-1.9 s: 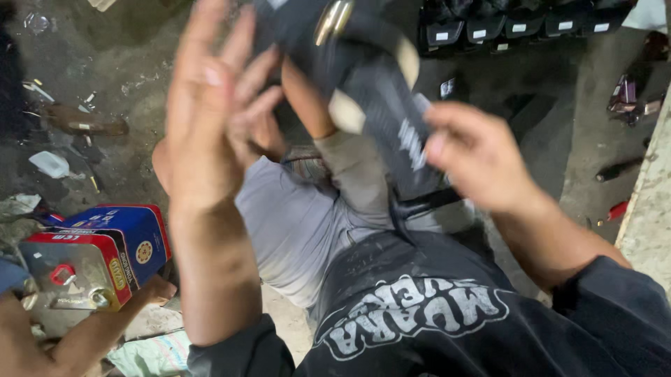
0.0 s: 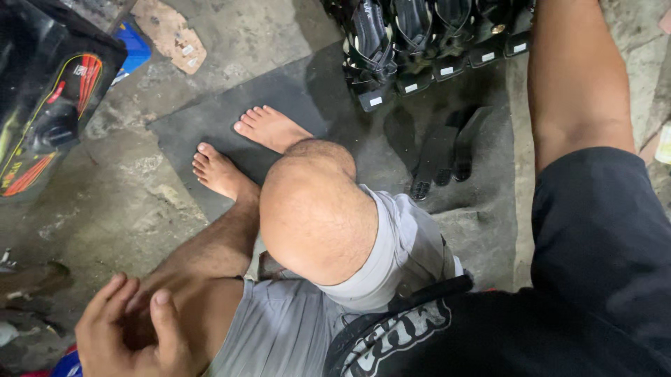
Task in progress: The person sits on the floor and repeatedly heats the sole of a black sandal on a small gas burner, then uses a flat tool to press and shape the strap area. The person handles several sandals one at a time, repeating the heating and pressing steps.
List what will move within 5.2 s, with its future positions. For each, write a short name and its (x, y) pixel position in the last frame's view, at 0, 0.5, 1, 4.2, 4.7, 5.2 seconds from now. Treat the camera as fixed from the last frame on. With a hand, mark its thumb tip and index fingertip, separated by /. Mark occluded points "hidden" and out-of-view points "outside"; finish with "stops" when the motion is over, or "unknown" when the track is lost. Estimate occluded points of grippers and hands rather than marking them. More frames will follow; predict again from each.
black rubber sole: hidden hidden outside outside (352, 203) (342, 177)
left hand: (160, 294)/(135, 292) (168, 272)/(108, 256) outside outside (252, 166)/(261, 158) unknown

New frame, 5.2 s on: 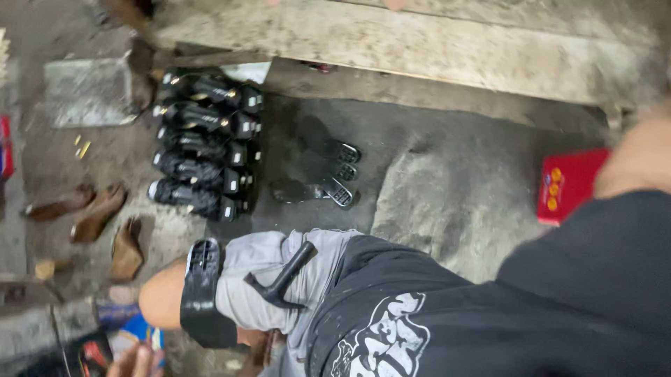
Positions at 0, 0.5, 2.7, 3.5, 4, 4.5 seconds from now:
black rubber sole: (203, 293) (203, 293) (203, 293) (204, 295) (192, 267) (287, 345)
black sandal with gold buckle: hidden (170, 235) hidden outside outside outside
right hand: (561, 120)/(530, 128) (231, 157)/(230, 163) outside (205, 303)/(206, 300) (166, 266)/(164, 259) (255, 353)/(228, 344)

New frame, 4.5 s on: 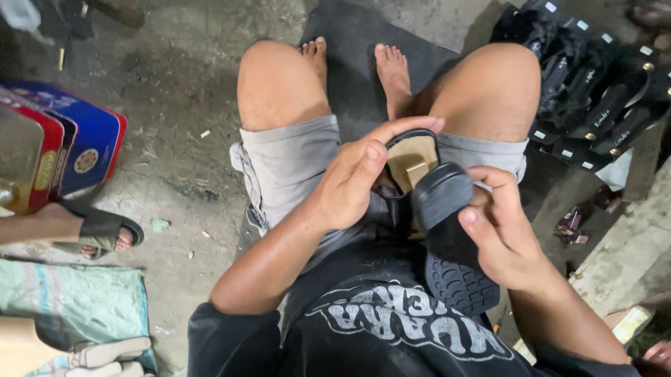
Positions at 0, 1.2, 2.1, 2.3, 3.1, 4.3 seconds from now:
black rubber sole: (453, 239) (440, 222) (485, 174) (478, 192) (490, 177) (519, 204)
black sandal with gold buckle: (411, 173) (398, 183) (488, 138) (466, 159) (468, 158) (482, 187)
left hand: (378, 147)/(427, 124) (426, 187)/(428, 137) (388, 208)/(373, 156) (412, 240)/(405, 189) (436, 197)/(429, 151) (470, 219)/(469, 199)
right hand: (462, 209)/(470, 171) (437, 200)/(446, 164) (551, 189)/(566, 176) (515, 177)/(528, 166) (506, 166)/(521, 149) (495, 217)/(520, 194)

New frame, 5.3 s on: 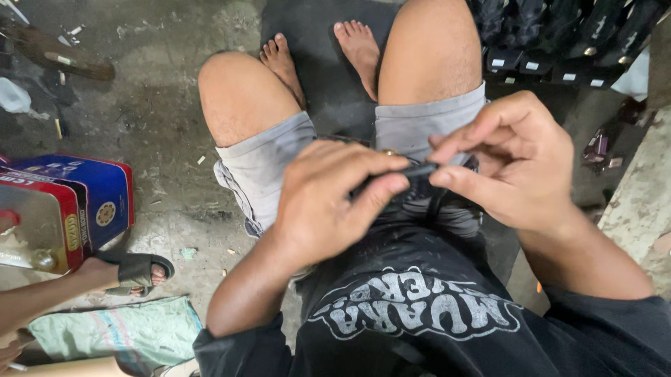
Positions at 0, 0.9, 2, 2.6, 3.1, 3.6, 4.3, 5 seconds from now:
black rubber sole: (414, 180) (379, 132) (412, 138) (415, 120) (461, 180) (392, 173) (392, 161) (391, 135)
black sandal with gold buckle: (404, 165) (368, 157) (412, 146) (415, 128) (459, 210) (385, 202) (383, 175) (386, 154)
left hand: (403, 183)/(397, 165) (283, 120)/(266, 107) (419, 149)/(418, 134) (413, 135)/(407, 119) (456, 259)/(456, 195) (383, 227)/(341, 191) (384, 187)/(363, 172) (357, 211)/(374, 181)
right hand: (440, 176)/(471, 135) (433, 157)/(445, 122) (447, 155)/(447, 123) (484, 125)/(471, 98) (503, 251)/(530, 194) (406, 216)/(396, 157) (390, 174)/(392, 160) (383, 200)/(392, 186)

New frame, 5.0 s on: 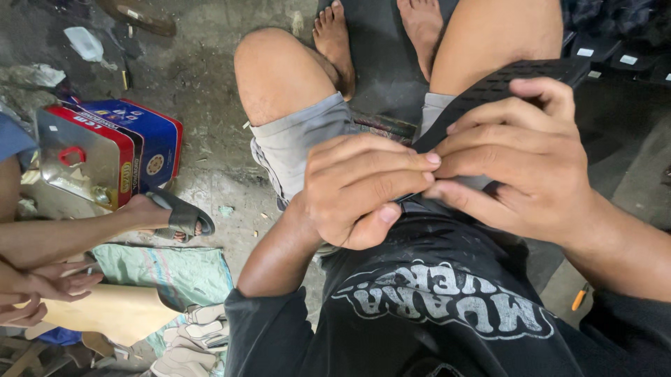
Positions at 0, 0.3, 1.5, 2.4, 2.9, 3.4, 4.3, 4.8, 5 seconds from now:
black rubber sole: (451, 120) (461, 118) hidden (398, 166) (414, 173) (413, 173) (412, 153) (424, 166) (426, 167)
black sandal with gold buckle: (440, 141) (444, 156) (399, 155) (380, 158) (397, 171) (396, 174) (391, 157) (401, 166) (402, 170)
black-handled hammer: (519, 207) (519, 207) (519, 207) (499, 189) (493, 220) (483, 222) (504, 158) (533, 205) (517, 213)
left hand: (400, 201)/(424, 170) (410, 187)/(405, 127) (370, 127)/(387, 103) (399, 187)/(362, 100) (414, 229)/(395, 119) (416, 225)/(396, 121) (403, 162)/(390, 100) (426, 197)/(416, 137) (428, 197)/(420, 143)
right hand: (428, 191)/(441, 176) (456, 180)/(472, 168) (430, 162)/(412, 155) (503, 221)/(486, 182) (465, 233)/(457, 222) (441, 233)/(435, 217) (453, 169)/(447, 152) (468, 205)/(464, 192) (460, 202)/(461, 187)

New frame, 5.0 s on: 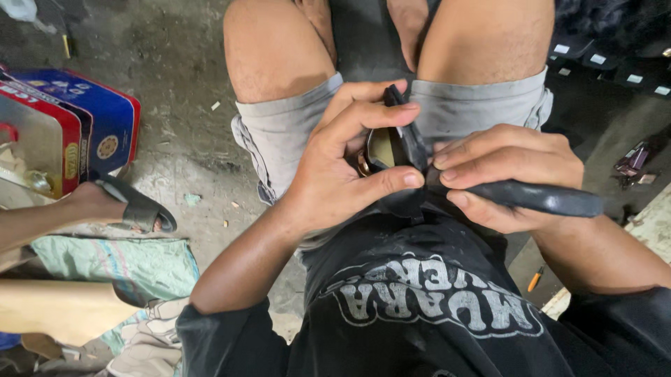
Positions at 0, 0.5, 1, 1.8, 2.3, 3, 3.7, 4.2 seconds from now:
black rubber sole: (415, 149) (421, 168) (432, 178) (413, 203) (423, 222) (397, 173) (403, 184) (401, 149)
black sandal with gold buckle: (390, 152) (399, 180) (401, 174) (394, 200) (402, 208) (393, 193) (399, 192) (393, 161)
black-handled hammer: (514, 194) (544, 188) (549, 221) (491, 220) (496, 220) (489, 200) (507, 214) (491, 224)
left hand: (417, 181)/(409, 123) (420, 179)/(421, 142) (431, 226)/(444, 125) (413, 224)/(430, 186) (416, 237)/(434, 208) (411, 246)/(425, 176) (421, 225)/(434, 172) (411, 205)/(361, 90)
right hand: (450, 186)/(452, 169) (465, 191)/(465, 169) (473, 216)/(476, 198) (445, 228)/(442, 217) (454, 233)/(449, 219) (450, 229)/(439, 215) (440, 230)/(442, 200) (449, 259)/(450, 212)

